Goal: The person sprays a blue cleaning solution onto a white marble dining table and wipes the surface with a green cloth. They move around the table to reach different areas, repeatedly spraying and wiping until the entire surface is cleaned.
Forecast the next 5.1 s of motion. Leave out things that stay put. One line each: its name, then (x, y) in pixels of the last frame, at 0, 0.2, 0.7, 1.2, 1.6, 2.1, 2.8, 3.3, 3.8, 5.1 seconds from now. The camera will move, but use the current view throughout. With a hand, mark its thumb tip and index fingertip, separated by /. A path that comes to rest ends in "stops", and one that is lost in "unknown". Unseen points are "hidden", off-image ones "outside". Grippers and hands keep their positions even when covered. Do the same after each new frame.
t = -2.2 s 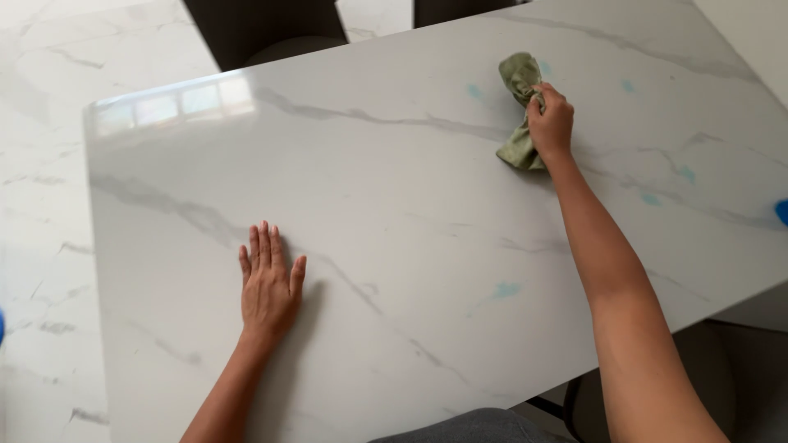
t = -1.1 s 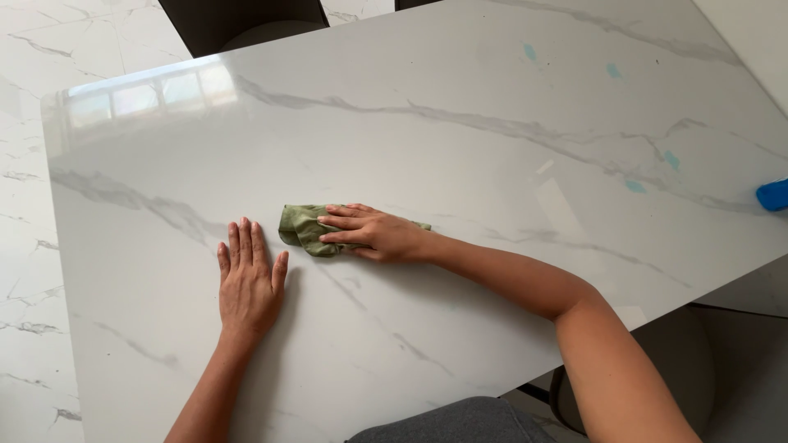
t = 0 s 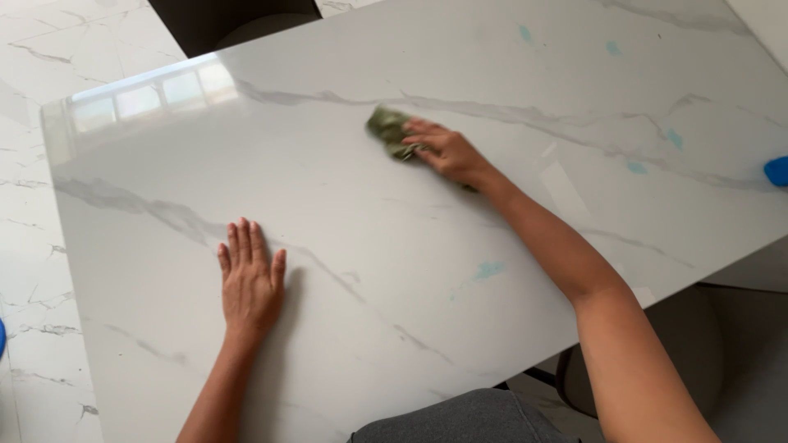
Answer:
green cloth: (399, 137) (392, 212) (442, 245) (428, 191) (498, 118) (434, 102) (544, 130) (693, 135) (568, 141) (579, 47)
left hand: (283, 251)/(254, 225) (277, 251)/(248, 219) (416, 274)/(399, 236) (414, 261)/(386, 229) (409, 255)/(383, 224) (414, 249)/(383, 221) (414, 249)/(390, 222) (545, 166)/(529, 135) (544, 169)/(526, 139) (539, 168)/(524, 136)
right hand: (416, 152)/(404, 142) (402, 200)/(388, 195) (471, 262)/(449, 245) (452, 210)/(435, 192) (516, 133)/(499, 110) (452, 121)/(438, 100) (571, 154)/(559, 127) (676, 146)/(690, 124) (583, 172)/(572, 151) (583, 70)/(581, 51)

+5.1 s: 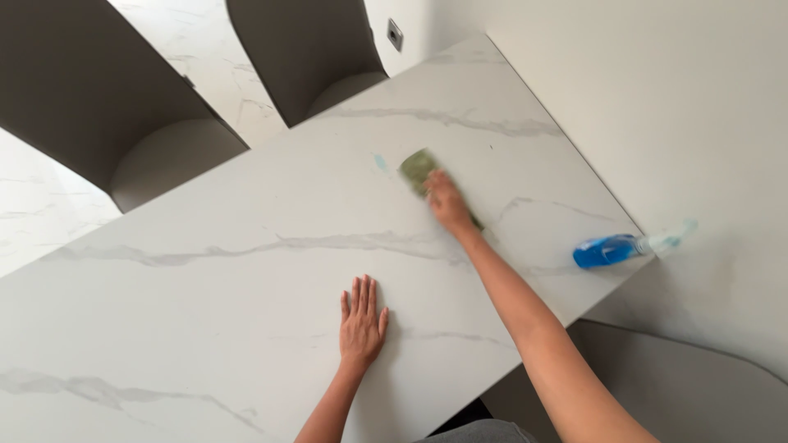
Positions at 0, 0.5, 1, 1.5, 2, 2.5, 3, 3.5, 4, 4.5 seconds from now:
green cloth: (424, 177) (384, 190) (423, 148) (338, 183) (326, 181) (393, 140) (338, 148) (278, 216) (288, 203) (422, 165)
left hand: (387, 309)/(374, 281) (381, 307)/(370, 280) (379, 304)/(368, 277) (376, 306)/(367, 279) (377, 307)/(368, 280) (377, 307)/(367, 280) (375, 307)/(365, 280) (374, 310)/(364, 283) (324, 321)/(308, 297) (232, 351)/(204, 339)
right hand: (430, 194)/(426, 181) (405, 207)/(387, 193) (425, 154)/(423, 143) (345, 196)/(334, 185) (339, 195)/(328, 186) (399, 151)/(395, 139) (340, 162)/(336, 149) (284, 232)/(276, 224) (310, 217)/(295, 210) (420, 180)/(422, 167)

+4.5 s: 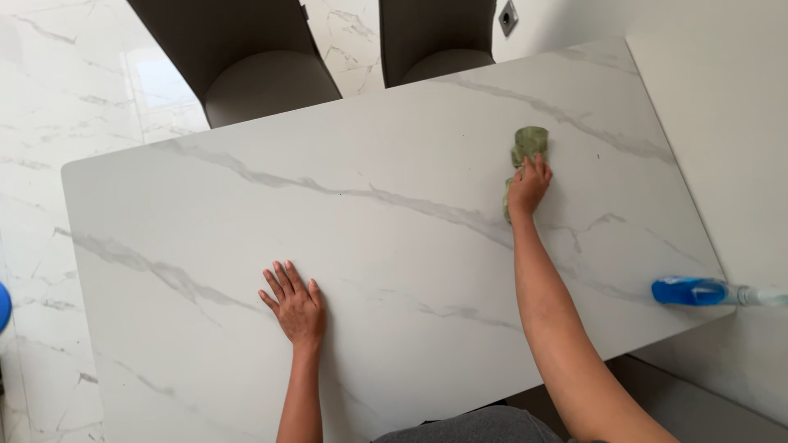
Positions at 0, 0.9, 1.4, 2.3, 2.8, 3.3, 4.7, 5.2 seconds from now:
green cloth: (527, 156) (451, 192) (612, 232) (516, 196) (295, 232) (388, 171) (208, 197) (114, 340)
left hand: (311, 282)/(289, 263) (313, 286)/(289, 266) (316, 285)/(292, 266) (274, 258)/(261, 246) (227, 283)/(210, 261) (226, 284)/(211, 262) (104, 351)/(88, 340) (89, 363)/(81, 347)
right hand: (520, 171)/(526, 158) (450, 217)/(445, 202) (599, 242)/(607, 231) (503, 208)/(507, 198) (309, 250)/(299, 237) (383, 182)/(389, 172) (207, 209)/(207, 200) (142, 351)/(131, 346)

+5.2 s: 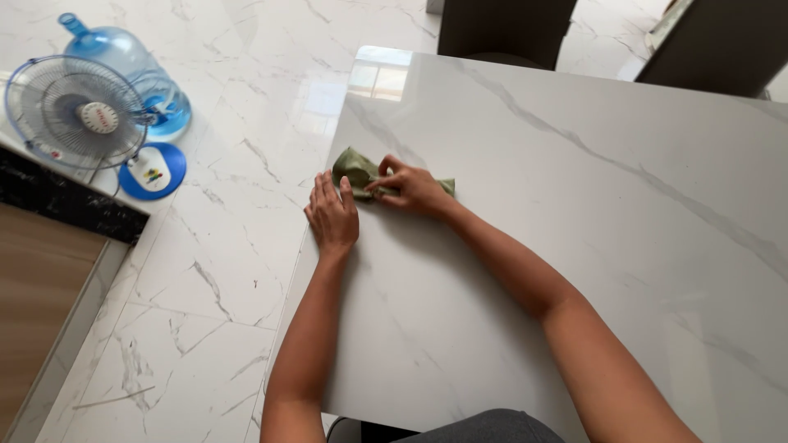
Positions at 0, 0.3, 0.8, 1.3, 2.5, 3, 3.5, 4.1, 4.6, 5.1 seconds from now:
green cloth: (364, 176) (364, 156) (366, 160) (370, 189) (365, 226) (293, 344) (336, 314) (334, 207) (303, 247) (381, 133)
left hand: (345, 179)/(330, 172) (311, 212)/(309, 201) (315, 231)/(310, 223) (316, 240)/(314, 234) (232, 273)/(258, 251) (215, 283)/(246, 255) (228, 309)/(255, 285) (296, 324)/(284, 291) (294, 328)/(278, 294) (300, 322)/(291, 290)
right hand: (378, 200)/(370, 191) (375, 181)/(366, 168) (374, 187)/(366, 174) (383, 221)/(371, 204) (373, 262)/(360, 237) (324, 379)/(298, 363) (359, 322)/(364, 319) (340, 233)/(335, 219) (326, 262)/(313, 254) (379, 142)/(377, 126)

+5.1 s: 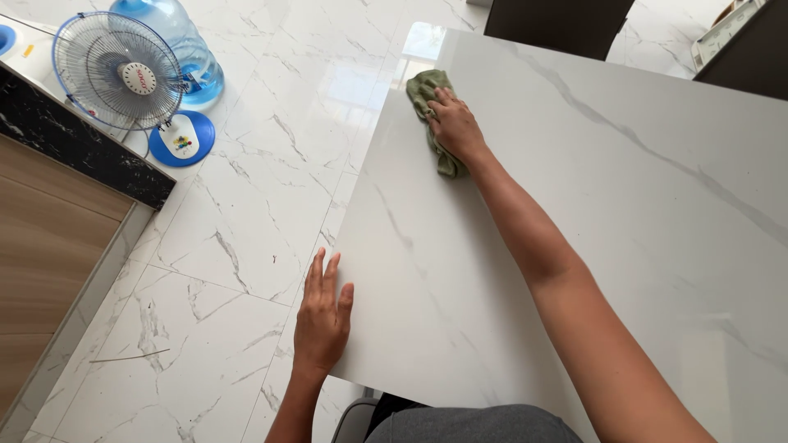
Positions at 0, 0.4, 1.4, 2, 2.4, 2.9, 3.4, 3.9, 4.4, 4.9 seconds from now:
green cloth: (432, 108) (374, 151) (530, 221) (448, 142) (428, 155) (581, 162) (602, 171) (531, 230) (633, 231) (726, 255)
left hand: (347, 285)/(338, 254) (351, 286)/(343, 258) (449, 211)/(438, 179) (443, 202)/(419, 162) (441, 204)/(422, 163) (438, 207)/(426, 178) (444, 207)/(430, 177) stops
right hand: (429, 117)/(428, 101) (381, 169)/(371, 160) (532, 250)/(521, 227) (443, 170)/(437, 147) (438, 184)/(428, 163) (579, 175)/(579, 158) (597, 185)/(602, 165) (539, 268)/(529, 240) (627, 260)/(631, 231) (720, 263)/(729, 247)

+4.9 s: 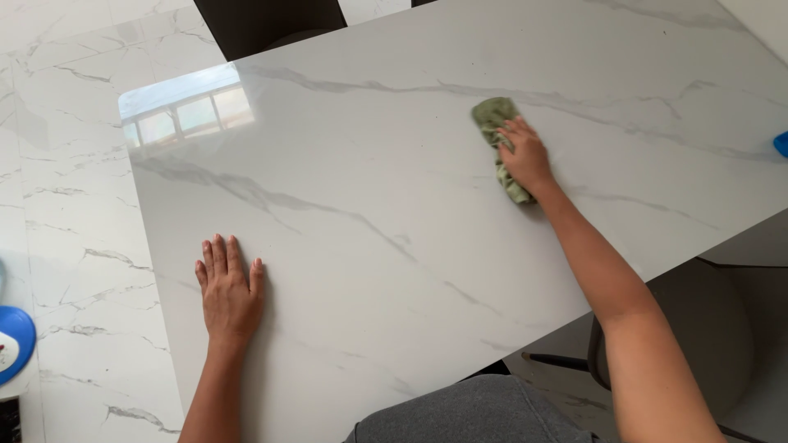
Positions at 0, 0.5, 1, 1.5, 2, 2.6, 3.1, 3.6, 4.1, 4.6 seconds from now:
green cloth: (500, 138) (375, 185) (438, 134) (507, 116) (424, 100) (493, 73) (580, 93) (474, 144) (492, 146) (624, 126)
left hand: (258, 261)/(231, 239) (257, 259)/(230, 237) (258, 258)/(234, 237) (257, 260)/(232, 238) (266, 253)/(233, 231) (401, 209)/(388, 178) stops
right hand: (500, 147)/(498, 131) (398, 208)/(380, 195) (442, 149)/(436, 134) (508, 121)/(507, 110) (436, 123)/(429, 107) (489, 82)/(489, 73) (574, 99)/(579, 96) (477, 172)/(474, 159) (496, 169)/(492, 154) (617, 133)/(622, 124)

